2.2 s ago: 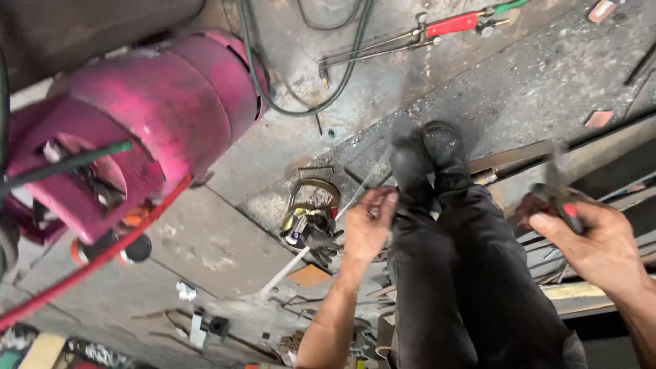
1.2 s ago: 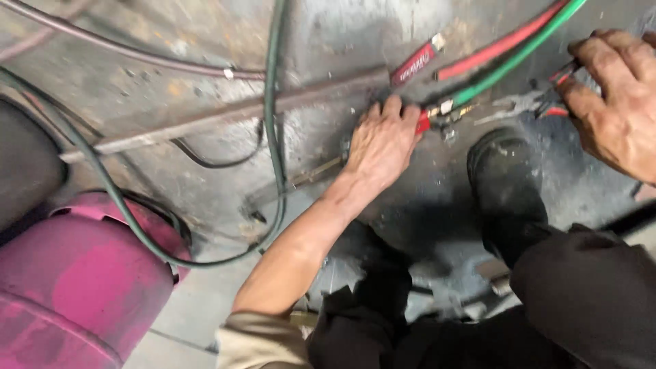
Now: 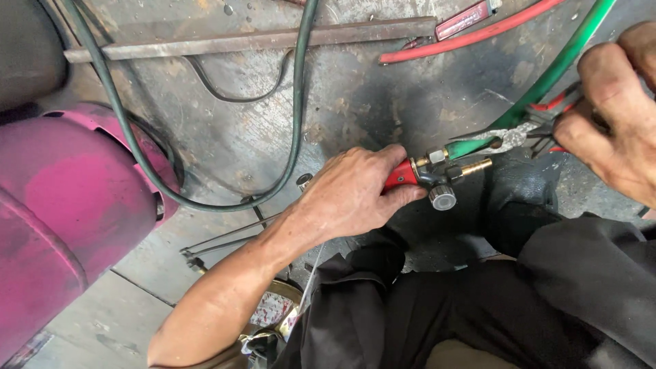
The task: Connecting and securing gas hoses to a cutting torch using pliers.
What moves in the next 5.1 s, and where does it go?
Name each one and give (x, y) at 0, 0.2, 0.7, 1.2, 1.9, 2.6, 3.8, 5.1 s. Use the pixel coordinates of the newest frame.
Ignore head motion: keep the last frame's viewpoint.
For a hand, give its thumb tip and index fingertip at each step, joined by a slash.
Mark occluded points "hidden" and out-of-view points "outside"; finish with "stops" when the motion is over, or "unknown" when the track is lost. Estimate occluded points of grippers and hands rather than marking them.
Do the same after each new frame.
red-handled cutting torch: (343, 195) (336, 202) (328, 215) (328, 205) (324, 209) (329, 234) (298, 212) (302, 216)
red and black needle-nose pliers: (533, 128) (528, 145) (517, 179) (518, 226) (503, 228) (463, 195) (527, 159) (420, 141)
bright green gas hose: (548, 80) (541, 84) (519, 114) (512, 154) (494, 145) (499, 131) (445, 122) (457, 113)
left hand: (419, 194)/(396, 175) (416, 200)/(393, 180) (399, 219)/(379, 203) (379, 215)/(381, 205) (380, 225)/(379, 216) (384, 229)/(377, 222) (355, 193)/(341, 187) (359, 201)/(348, 183)
right hand: (583, 114)/(583, 96) (580, 165)/(570, 136) (561, 210)/(552, 181) (535, 244)/(530, 224) (516, 245)/(522, 226) (499, 205)/(473, 187) (531, 177)/(526, 169) (459, 137)/(437, 127)

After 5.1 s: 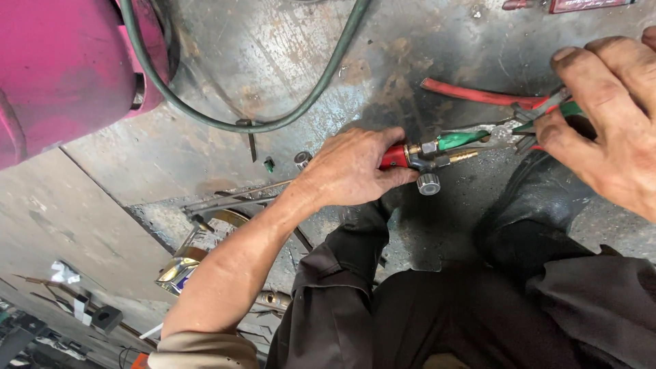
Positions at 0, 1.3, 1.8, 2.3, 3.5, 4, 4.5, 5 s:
red-handled cutting torch: (328, 174) (324, 170) (358, 150) (325, 139) (313, 151) (310, 146) (310, 133) (312, 133)
red and black needle-nose pliers: (518, 130) (518, 201) (579, 169) outside (519, 104) (521, 119) (543, 116) (526, 120)
bright green gas hose: (569, 110) (484, 206) (485, 104) (574, 101) (459, 111) (451, 128) (481, 142) (473, 147)
left hand: (413, 177)/(398, 153) (388, 184)/(395, 174) (447, 165)/(421, 155) (391, 129)/(377, 117) (392, 149)/(381, 141) (391, 148)/(390, 133) (374, 138)/(397, 101) (374, 133)/(399, 94)
right hand: (570, 139)/(553, 121) (525, 229)/(538, 209) unknown

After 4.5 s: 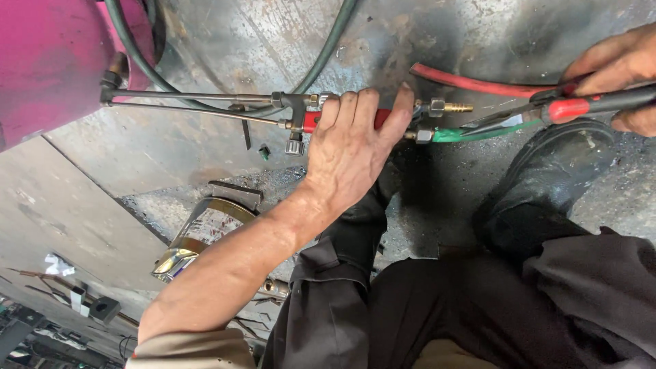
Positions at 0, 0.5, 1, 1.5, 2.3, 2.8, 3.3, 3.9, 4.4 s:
red-handled cutting torch: (312, 120) (314, 121) (313, 126) (313, 131) (316, 160) (341, 166) (297, 158) (296, 142) (306, 146)
red and black needle-nose pliers: (545, 109) (529, 112) (529, 124) (538, 128) (530, 162) (555, 147) (577, 133) (518, 158) (501, 149)
bright green gas hose: (492, 131) (485, 135) (483, 142) (491, 149) (506, 150) (477, 94) (504, 71) (519, 81) (523, 85)
left hand: (379, 127)/(405, 87) (379, 121)/(409, 79) (413, 142)/(407, 84) (407, 150)/(406, 125) (421, 185)/(403, 154) (412, 153)/(393, 168) (394, 133)/(371, 119) (400, 138)/(385, 101) (407, 148)/(386, 104)
right hand: (625, 121)/(561, 110) (613, 118)/(541, 111) (585, 153)/(553, 133) (569, 167)/(532, 100) (554, 173)/(515, 133) unknown

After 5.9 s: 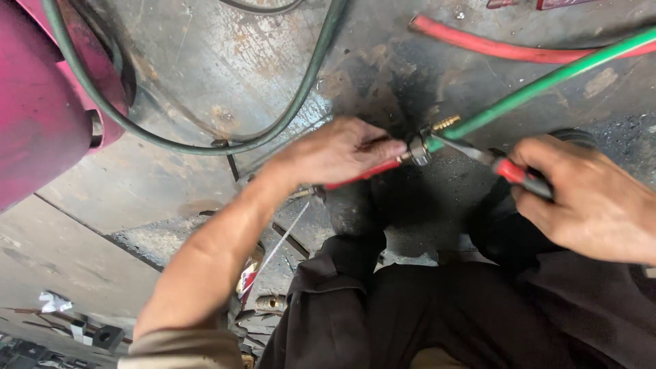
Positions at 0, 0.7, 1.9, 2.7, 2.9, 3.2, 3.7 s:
red-handled cutting torch: (328, 182) (341, 235) (338, 227) (333, 225) (334, 231) (339, 244) (317, 218)
red and black needle-nose pliers: (500, 165) (558, 216) (525, 192) (524, 188) (530, 186) (533, 200) (527, 214)
bright green gas hose: (543, 83) (543, 115) (530, 101) (517, 98) stops
left hand: (402, 143)/(384, 151) (428, 214)/(397, 238) (417, 198)/(391, 223) (407, 191)/(382, 223) (410, 198)/(383, 231) (417, 211)/(391, 234) (422, 203)/(387, 191)
right hand: (524, 202)/(518, 176) (579, 239)/(526, 176) (555, 212)/(512, 153) (545, 207)/(505, 147) (551, 197)/(505, 145) (550, 216)/(503, 159) (537, 248)/(527, 205)

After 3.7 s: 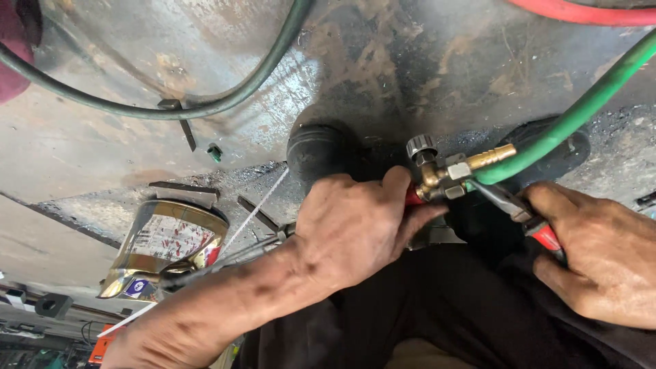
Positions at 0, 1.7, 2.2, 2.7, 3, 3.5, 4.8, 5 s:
red-handled cutting torch: (313, 228) (357, 247) (337, 223) (356, 204) (369, 224) (369, 234) (329, 213) (329, 215)
red and black needle-nose pliers: (530, 221) hidden (528, 222) (514, 181) (536, 183) (548, 179) (525, 214) (517, 216)
bright green gas hose: (579, 113) (602, 132) (597, 112) (600, 79) (630, 99) (652, 116) (595, 128) (590, 120)
left hand: (439, 219)/(397, 199) (455, 248)/(408, 251) (454, 217)/(413, 206) (452, 172)/(415, 163) (477, 186)/(425, 189) (474, 203)/(427, 225) (450, 204)/(410, 188) (449, 200)/(409, 190)

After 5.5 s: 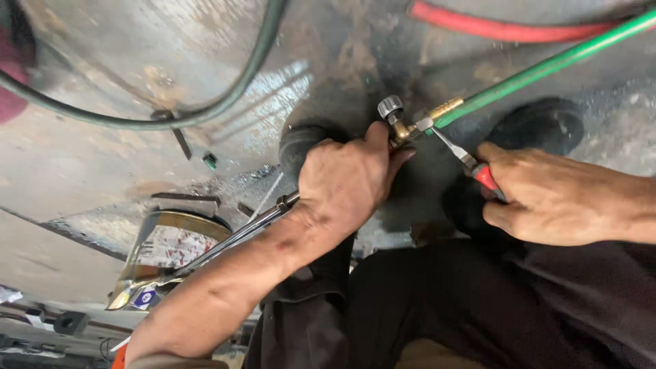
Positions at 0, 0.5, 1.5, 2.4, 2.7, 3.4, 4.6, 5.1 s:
red-handled cutting torch: (308, 193) (309, 204) (317, 231) (304, 198) (297, 181) (298, 176) (306, 183) (275, 192)
red and black needle-nose pliers: (477, 168) (521, 165) (520, 168) (489, 174) (472, 158) (501, 126) outside outside
bright green gas hose: (548, 67) (561, 69) (576, 116) (540, 77) (542, 59) (613, 54) outside outside
left hand: (407, 151)/(373, 147) (392, 161)/(366, 182) (418, 199)/(384, 217) (422, 161)/(378, 152) (403, 136)/(370, 134) (387, 177)/(353, 154) (345, 184)/(306, 168) (324, 201)/(267, 162)
right hand: (491, 213)/(494, 180) (522, 188)/(490, 116) (516, 183)/(481, 110) (501, 224)/(493, 171) (485, 213)/(478, 176) (510, 156)/(496, 106) (640, 29)/(629, 30) unknown

